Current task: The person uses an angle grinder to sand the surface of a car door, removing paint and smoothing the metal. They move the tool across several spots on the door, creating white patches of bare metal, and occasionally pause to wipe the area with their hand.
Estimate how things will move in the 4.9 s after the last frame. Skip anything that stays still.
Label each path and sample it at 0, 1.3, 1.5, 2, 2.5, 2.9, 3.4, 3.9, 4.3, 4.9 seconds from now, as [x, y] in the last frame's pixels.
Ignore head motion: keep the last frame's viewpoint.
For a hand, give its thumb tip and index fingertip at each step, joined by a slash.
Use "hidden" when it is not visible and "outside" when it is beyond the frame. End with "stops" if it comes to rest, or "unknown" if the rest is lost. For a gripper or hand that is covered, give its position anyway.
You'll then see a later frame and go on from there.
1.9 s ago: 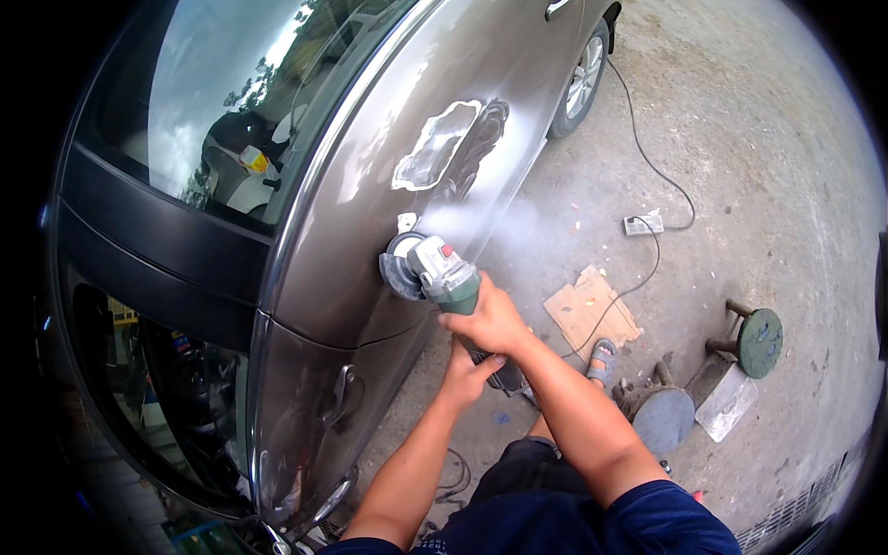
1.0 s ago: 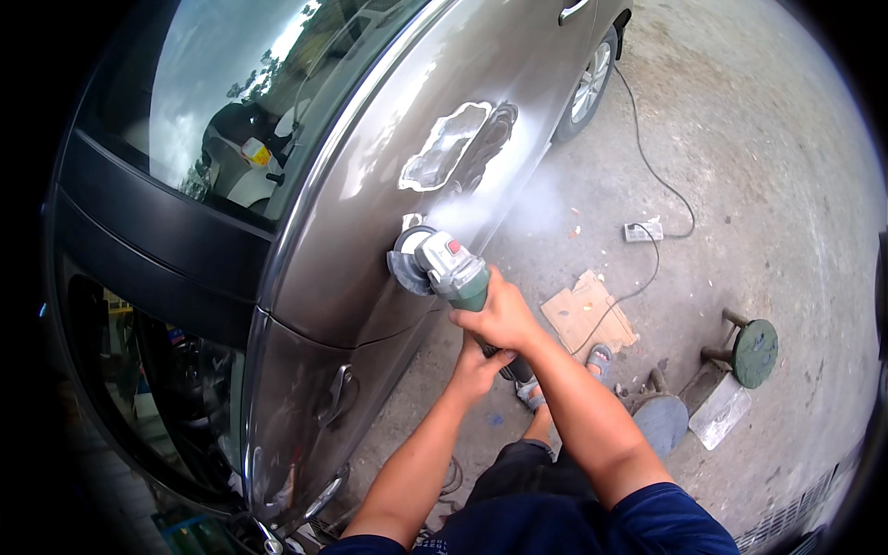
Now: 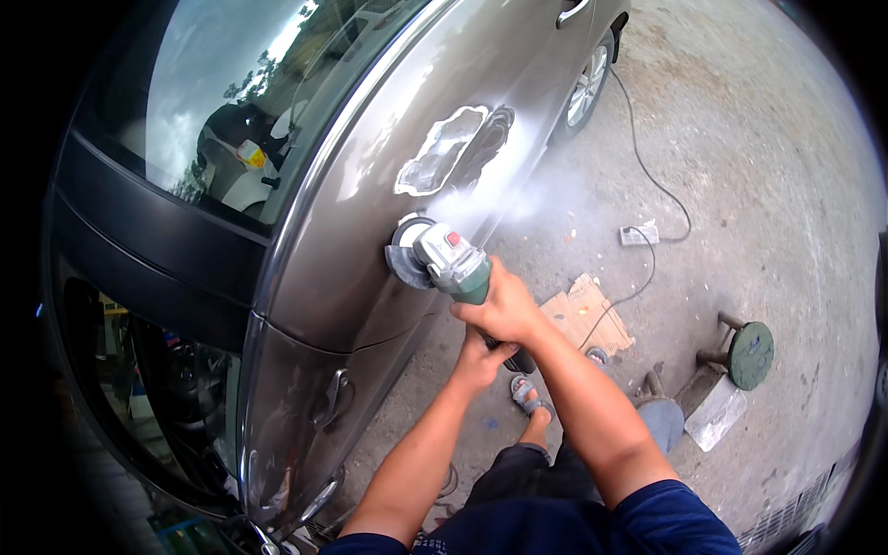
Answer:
green and silver angle grinder: [459, 269] [466, 262] [463, 268] [453, 285] [457, 272] [447, 288] [464, 270] [458, 282] [462, 272] [459, 315]
left hand: [517, 343]/[496, 304] [516, 340]/[496, 302] [516, 345]/[496, 308] [509, 353]/[485, 310] [508, 351]/[489, 311] [509, 354]/[487, 317] [509, 349]/[490, 308] [510, 352]/[486, 313] [507, 350]/[486, 310] [506, 385]/[483, 345]
right hand: [459, 311]/[479, 268] [461, 304]/[482, 263] [459, 308]/[480, 267] [454, 322]/[472, 280] [453, 311]/[474, 270] [448, 327]/[466, 284] [456, 311]/[476, 273] [454, 319]/[475, 279] [453, 313]/[475, 276] [453, 354]/[471, 311]

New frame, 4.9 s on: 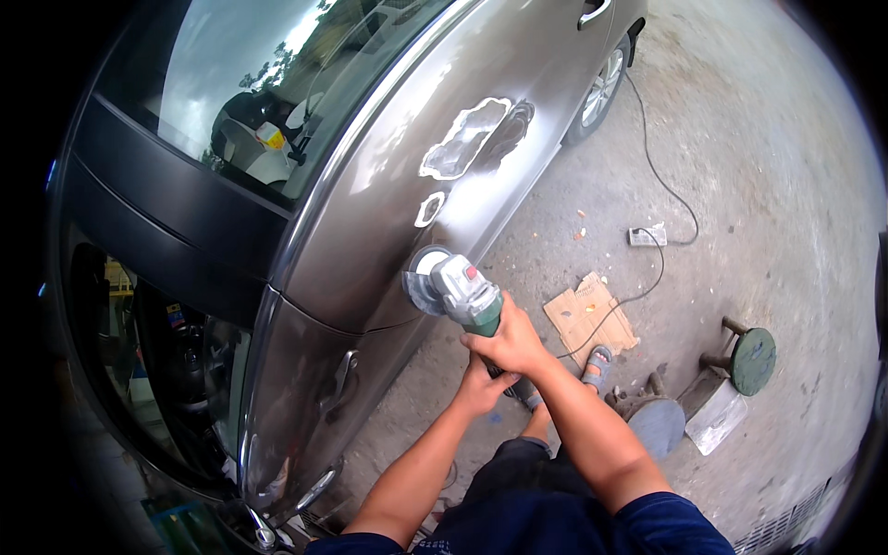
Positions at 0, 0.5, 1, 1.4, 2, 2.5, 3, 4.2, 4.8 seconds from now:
green and silver angle grinder: [473, 301] [441, 315] [429, 309] [430, 305] [434, 304] [439, 301] [429, 312] stops
left hand: [516, 373]/[494, 333] [495, 390]/[473, 347] [484, 384]/[464, 340] [484, 383]/[469, 342] [486, 383]/[469, 340] [488, 382]/[466, 332] [490, 384]/[469, 341] stops
right hand: [466, 338]/[485, 297] [435, 358]/[459, 315] [423, 349]/[450, 306] [421, 347]/[447, 306] [427, 345]/[452, 304] [426, 344]/[453, 301] [425, 351]/[449, 308] stops

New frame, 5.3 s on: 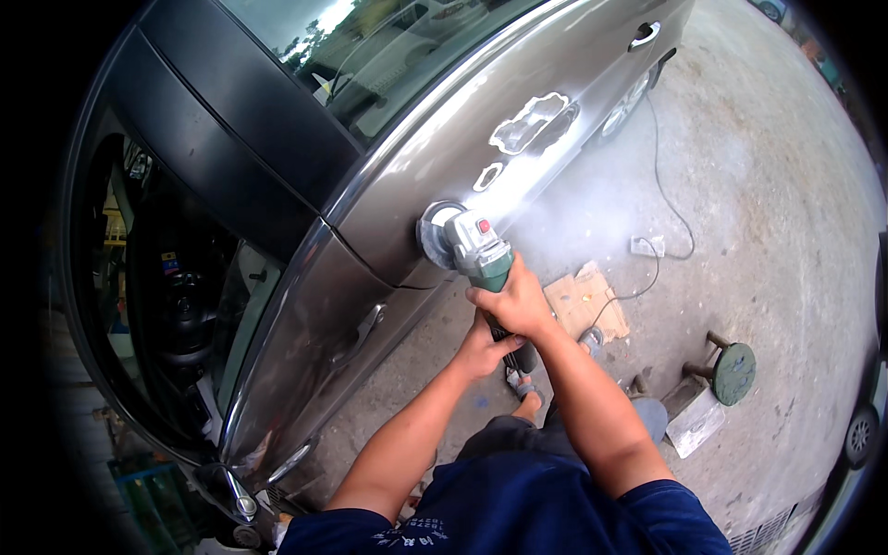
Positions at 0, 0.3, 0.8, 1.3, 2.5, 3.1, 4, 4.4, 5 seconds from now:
green and silver angle grinder: [483, 257] [478, 256] [462, 268] [459, 265] [482, 239] [470, 254] [469, 274] [485, 259] [473, 266]
left hand: [522, 338]/[502, 289] [519, 335]/[504, 291] [519, 344]/[507, 306] [517, 342]/[508, 306] [524, 323]/[516, 283] [521, 333]/[514, 294] [518, 346]/[501, 307] [519, 338]/[500, 291] [518, 340]/[503, 297]
right hand: [474, 292]/[499, 259] [469, 296]/[494, 261] [462, 305]/[486, 269] [459, 305]/[483, 266] [473, 281]/[500, 245] [468, 293]/[493, 255] [468, 309]/[490, 272] [477, 292]/[500, 259] [471, 300]/[493, 265]

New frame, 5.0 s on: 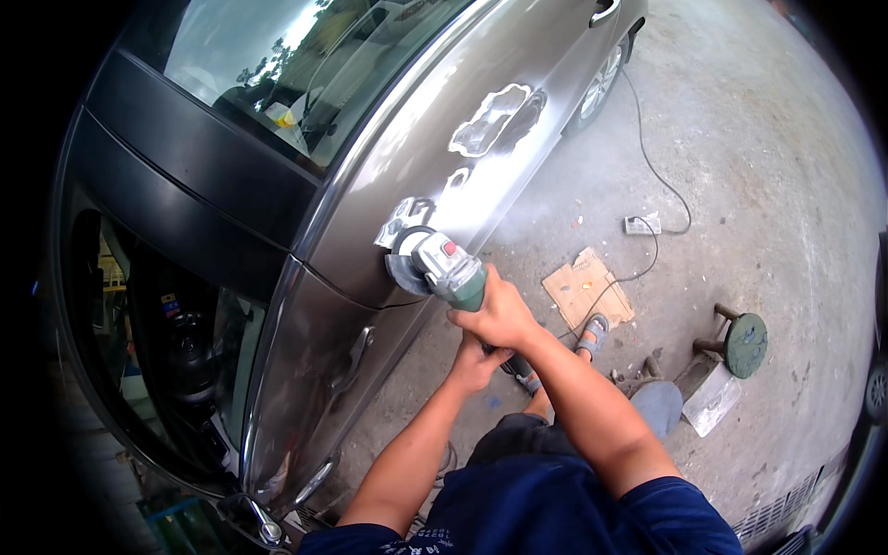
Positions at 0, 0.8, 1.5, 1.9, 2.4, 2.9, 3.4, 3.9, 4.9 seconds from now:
green and silver angle grinder: [455, 277] [457, 262] [441, 279] [439, 290] [454, 275] [533, 304] [565, 324] [554, 314] [467, 272]
left hand: [511, 346]/[492, 303] [505, 343]/[486, 299] [500, 354]/[485, 317] [501, 357]/[486, 319] [505, 352]/[487, 309] [433, 327]/[424, 280] [426, 289]/[432, 244] [427, 339]/[423, 301] [519, 307]/[502, 281]
right hand: [455, 314]/[475, 274] [451, 306]/[476, 268] [444, 323]/[464, 283] [442, 329]/[463, 287] [451, 317]/[475, 278] [516, 330]/[535, 303] [551, 342]/[564, 321] [541, 338]/[556, 311] [481, 298]/[482, 255]

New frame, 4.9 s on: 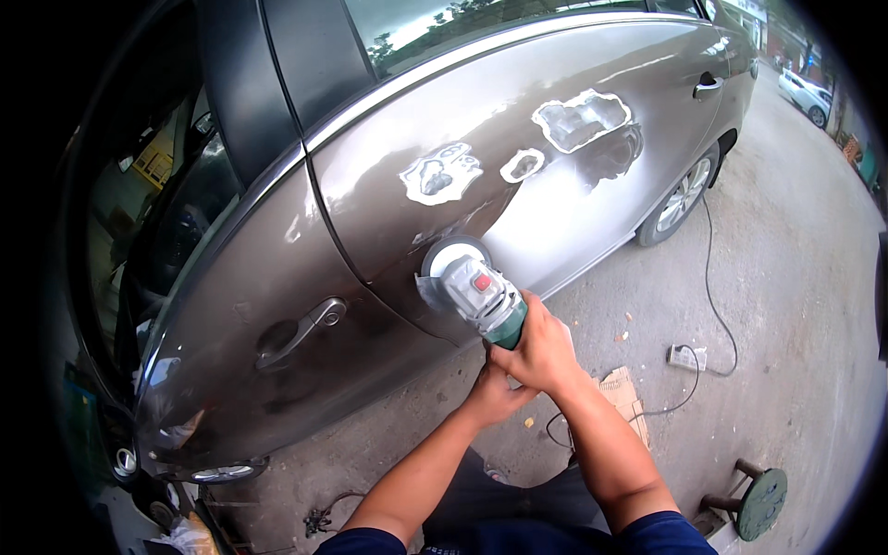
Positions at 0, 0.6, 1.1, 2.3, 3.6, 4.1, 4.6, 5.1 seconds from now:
green and silver angle grinder: [493, 308] [494, 292] [500, 275] [503, 281] [523, 266] [512, 270] [519, 263] [525, 261]
left hand: [539, 381]/[530, 340] [546, 348]/[542, 320] [549, 347]/[540, 313] [555, 351]/[538, 308] [567, 342]/[541, 293] [565, 345]/[546, 298] [567, 341]/[547, 294] [569, 339]/[548, 289]
right hand: [497, 346]/[520, 291] [502, 327]/[520, 276] [502, 323]/[523, 273] [501, 322]/[527, 277] [517, 307]/[547, 271] [512, 311]/[539, 270] [517, 307]/[542, 266] [520, 303]/[548, 264]

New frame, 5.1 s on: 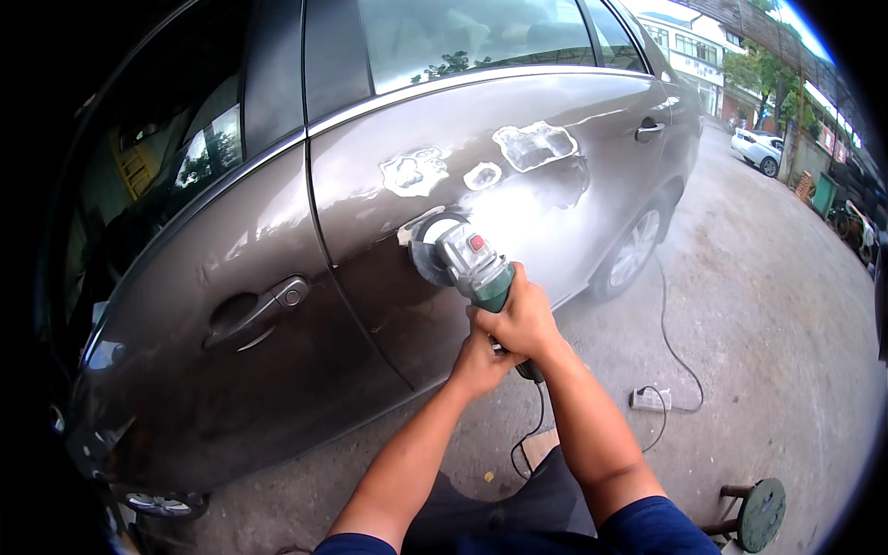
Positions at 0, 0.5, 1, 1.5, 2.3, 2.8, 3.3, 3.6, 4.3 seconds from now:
green and silver angle grinder: [483, 272] [491, 267] [494, 260] [499, 258] [499, 259] [499, 257] [493, 262] [495, 260] [451, 285]
left hand: [529, 350]/[505, 305] [532, 347]/[509, 303] [535, 343]/[513, 298] [539, 343]/[515, 296] [542, 341]/[521, 296] [543, 340]/[521, 295] [540, 340]/[519, 296] [537, 341]/[507, 296] [506, 360]/[497, 327]
right hand: [478, 310]/[505, 274] [482, 310]/[510, 276] [486, 303]/[515, 270] [490, 302]/[518, 271] [492, 303]/[519, 271] [494, 300]/[520, 266] [489, 303]/[514, 267] [485, 301]/[513, 269] [454, 327]/[473, 277]

